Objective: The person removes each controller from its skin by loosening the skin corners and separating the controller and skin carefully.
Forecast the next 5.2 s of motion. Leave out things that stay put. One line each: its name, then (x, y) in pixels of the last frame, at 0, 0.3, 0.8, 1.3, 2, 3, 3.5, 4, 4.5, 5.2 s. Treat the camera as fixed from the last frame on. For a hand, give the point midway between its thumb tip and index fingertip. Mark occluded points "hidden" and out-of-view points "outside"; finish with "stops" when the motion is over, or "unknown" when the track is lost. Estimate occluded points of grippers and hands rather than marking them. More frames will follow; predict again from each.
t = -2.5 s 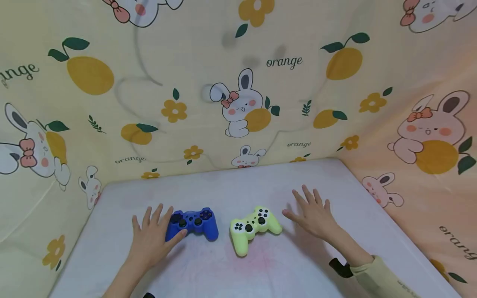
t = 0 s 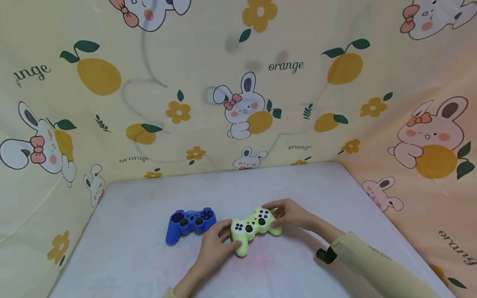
white game controller in light green skin: (255, 226) (256, 226) (261, 233) (264, 236) (267, 239) (269, 244) (269, 244) stops
left hand: (241, 232) (243, 233) (248, 240) (259, 236) (263, 241) (264, 244) (265, 245) stops
right hand: (271, 217) (273, 218) (281, 219) (286, 224) (287, 222) (281, 238) (282, 235) (284, 237) stops

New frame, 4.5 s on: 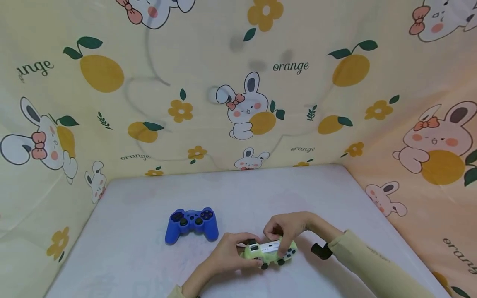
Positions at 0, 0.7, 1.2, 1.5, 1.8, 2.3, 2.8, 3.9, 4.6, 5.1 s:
right hand: (283, 245) (283, 242) (286, 245) (287, 244) (287, 238) (297, 239) (295, 240) (288, 235) stops

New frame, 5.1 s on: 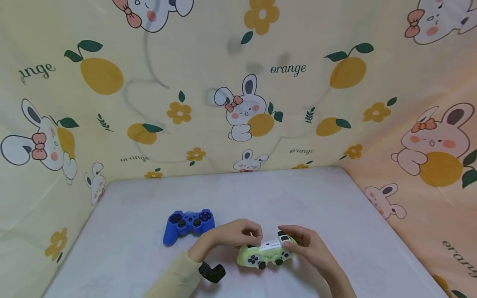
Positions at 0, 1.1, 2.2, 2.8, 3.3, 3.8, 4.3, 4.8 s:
left hand: (263, 243) (260, 242) (258, 247) (258, 246) (256, 245) (256, 248) (256, 246) (249, 249)

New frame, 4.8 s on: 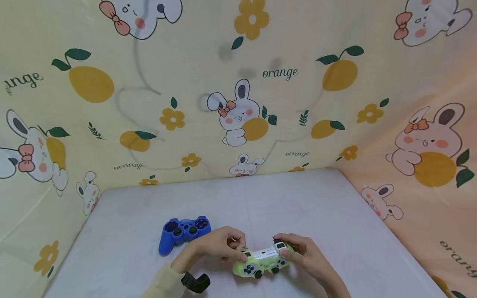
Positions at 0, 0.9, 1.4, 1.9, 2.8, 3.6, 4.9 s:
left hand: (245, 255) (248, 260) (248, 256) (248, 258) (241, 266) (247, 265) (244, 268)

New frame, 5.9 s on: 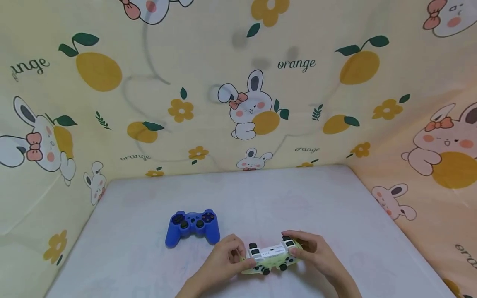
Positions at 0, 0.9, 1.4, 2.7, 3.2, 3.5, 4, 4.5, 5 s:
white game controller in light green skin: (272, 257) (271, 253) (270, 252) (271, 252) (270, 250) (266, 241) (264, 236) stops
left hand: (253, 261) (257, 254) (257, 253) (257, 253) (256, 252) (251, 238) stops
right hand: (290, 241) (289, 238) (290, 238) (291, 240) (290, 238) (286, 228) (287, 235) stops

